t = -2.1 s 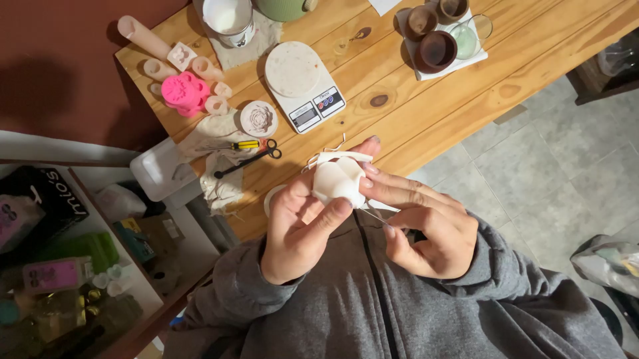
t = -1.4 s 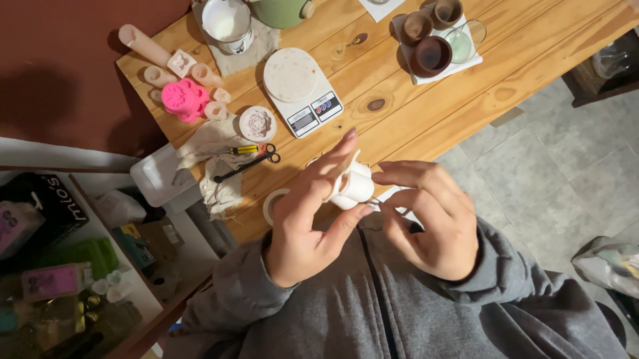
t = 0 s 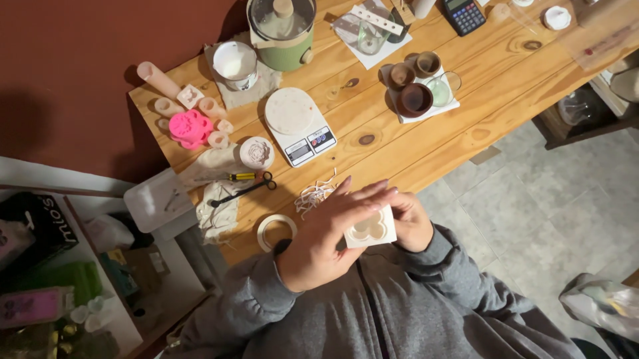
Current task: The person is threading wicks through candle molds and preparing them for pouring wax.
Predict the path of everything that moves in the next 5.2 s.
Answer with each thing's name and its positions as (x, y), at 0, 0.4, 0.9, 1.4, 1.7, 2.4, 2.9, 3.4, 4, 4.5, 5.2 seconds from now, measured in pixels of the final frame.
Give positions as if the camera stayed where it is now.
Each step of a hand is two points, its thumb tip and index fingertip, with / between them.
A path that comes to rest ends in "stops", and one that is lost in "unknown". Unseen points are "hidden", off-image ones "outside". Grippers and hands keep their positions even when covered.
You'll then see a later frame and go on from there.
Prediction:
white square silicone candle mold: (370, 225) (365, 239) (356, 218) (350, 206) (341, 197) (332, 192) (336, 190) (341, 213) (335, 222) (344, 226) (357, 230)
left hand: (373, 240)/(377, 212) (379, 257)/(378, 227) (376, 227)/(366, 202) (357, 211)/(351, 207) (336, 189)/(333, 192) (306, 179)/(307, 187) (307, 174)/(304, 179) (320, 183)/(324, 186) (319, 178)/(321, 183) (281, 162)/(290, 168) (301, 181)/(310, 182)
right hand: (376, 221)/(371, 211) (373, 217)/(369, 205) (363, 220)/(362, 210) (359, 210)/(358, 197) (350, 215)/(359, 192) (333, 201)/(347, 184) (343, 212)/(357, 177) (356, 226)/(340, 194) (350, 228)/(343, 208) (360, 230)/(348, 220) (373, 224)/(360, 225)

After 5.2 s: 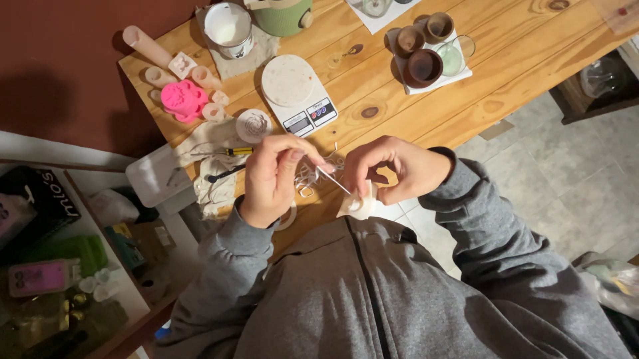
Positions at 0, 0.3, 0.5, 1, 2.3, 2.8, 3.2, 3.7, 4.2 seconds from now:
white square silicone candle mold: (358, 202) (346, 180) (343, 171) (368, 170) (393, 198) (366, 193) (337, 182) (328, 170) (333, 183)
white wick string: (312, 177) (312, 177) (319, 173) (331, 166) (321, 169) (319, 166) (309, 163) (317, 160) (316, 163)
left hand: (300, 149)/(309, 151) (303, 137)/(306, 137) (313, 150)/(319, 153) (315, 158)/(326, 152) (291, 171)/(289, 168) (295, 176)/(292, 169) (335, 194)/(327, 193) (342, 182)/(332, 174) (336, 188)/(339, 191)
right hand: (376, 196)/(362, 197) (361, 179)/(343, 160) (361, 168)/(341, 152) (378, 157)/(359, 155) (378, 177)/(377, 185) (357, 176)/(358, 183) (331, 152)/(327, 159) (346, 185)/(347, 185) (362, 166)/(365, 170)

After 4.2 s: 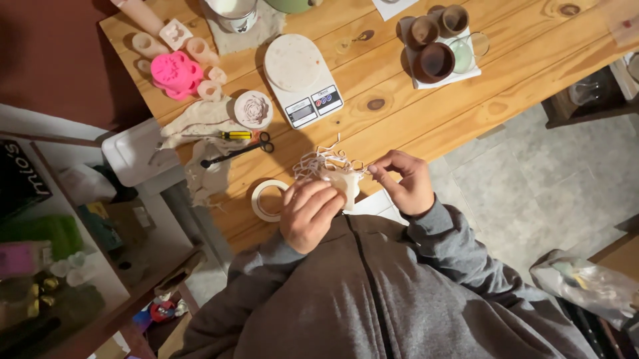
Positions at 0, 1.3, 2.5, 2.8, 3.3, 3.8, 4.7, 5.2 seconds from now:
white square silicone candle mold: (342, 188) (348, 195) (376, 201) (367, 203) (387, 197) (387, 193) (394, 185) (411, 192)
left hand: (346, 194)/(348, 198) (348, 200)/(350, 205) (378, 208)/(377, 205) (350, 181)/(359, 187) (367, 233)/(379, 195) (371, 196)/(369, 203) (382, 198)/(384, 207) (391, 196)/(388, 204)
right hand: (371, 169)/(373, 172) (381, 199)/(345, 154) (375, 216)/(374, 171) (376, 221)/(380, 204) (381, 221)/(390, 201) (397, 204)/(403, 192) (405, 185)/(408, 191) (413, 180)/(420, 184)

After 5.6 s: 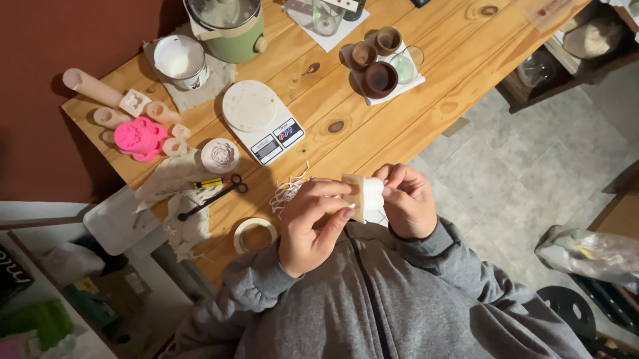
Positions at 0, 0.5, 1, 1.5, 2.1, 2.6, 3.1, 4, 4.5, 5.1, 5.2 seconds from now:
white square silicone candle mold: (363, 197) (368, 202) (373, 192) (373, 218) (374, 200) (352, 209) (346, 209) (318, 219) (288, 239) (244, 258) (238, 262)
white wick string: (288, 192) (280, 196) (280, 199) (288, 192) (288, 197) (285, 198) (285, 195) (260, 225) (260, 225) (266, 219) (266, 219)
left hand: (349, 204)/(349, 209) (352, 204)/(350, 206) (345, 197)/(350, 203) (355, 200)/(352, 213) (376, 232)/(355, 187) (366, 212)/(366, 179) (376, 208)/(353, 185) (333, 246)/(307, 207) (293, 275)/(266, 244) (269, 256)/(251, 236) (265, 261)/(250, 239)
right hand: (377, 186)/(385, 187) (386, 192)/(396, 191) (392, 197)/(402, 195) (399, 208)/(409, 211) (401, 191)/(411, 191) (375, 205)/(385, 204) (393, 234)/(396, 227) (338, 215)/(318, 203) (310, 226)/(294, 214) (246, 200)/(233, 192) (248, 203)/(236, 193)

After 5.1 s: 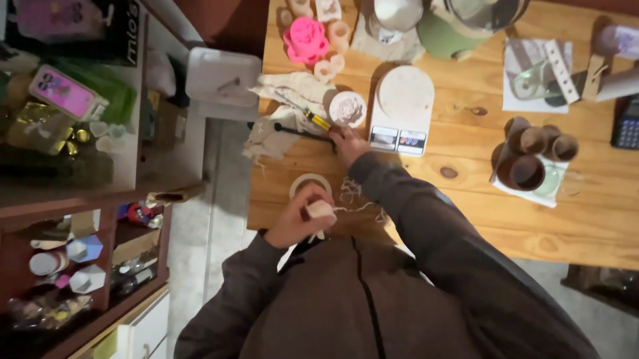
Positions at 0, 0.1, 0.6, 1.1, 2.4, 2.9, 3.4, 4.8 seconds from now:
white square silicone candle mold: (319, 212) (315, 211) (345, 219) (424, 242) (416, 239) (414, 222) (472, 155) (485, 133)
white wick string: (355, 196) (357, 197) (389, 199) (413, 202) (391, 197) (391, 197) (391, 197) (379, 193)
black wick trimmer scissors: (310, 136) (311, 135) (403, 169) (441, 279) (439, 220) (432, 208) stops
left hand: (340, 230)/(338, 201) (336, 232)/(336, 203) (344, 235)/(370, 215) (405, 241)/(447, 225) (406, 240)/(436, 209) (419, 216)/(417, 197) (393, 211)/(394, 209) (362, 215)/(368, 211)
right hand: (339, 160)/(337, 145) (340, 165)/(339, 150) (423, 200)/(432, 182) (477, 325)/(449, 294) (445, 249)/(453, 241) (439, 231)/(452, 217) (461, 163)/(477, 152) (496, 268)/(494, 261)

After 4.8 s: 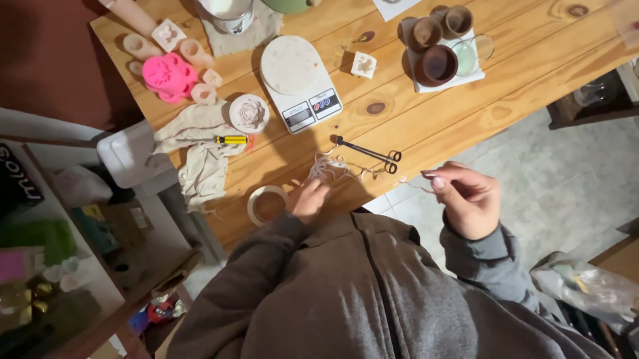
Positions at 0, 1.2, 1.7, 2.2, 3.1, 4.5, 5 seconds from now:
white wick string: (329, 169) (335, 178) (338, 175) (330, 176) (325, 187) (349, 218) (369, 218)
thin metal wick needle: hidden hidden hidden hidden (284, 164) (378, 208) (402, 252)
left hand: (325, 197)/(328, 190) (285, 155)/(289, 145) (282, 164)/(278, 161) (290, 165)/(284, 162) (293, 167)/(286, 164) (374, 217)/(379, 207) (391, 252)/(404, 250)
right hand: (431, 181)/(427, 177) (396, 195)/(394, 192) (399, 196)/(395, 195) (345, 177)/(345, 177) (308, 146)/(306, 147) (391, 224)/(398, 216) (402, 259)/(427, 264)

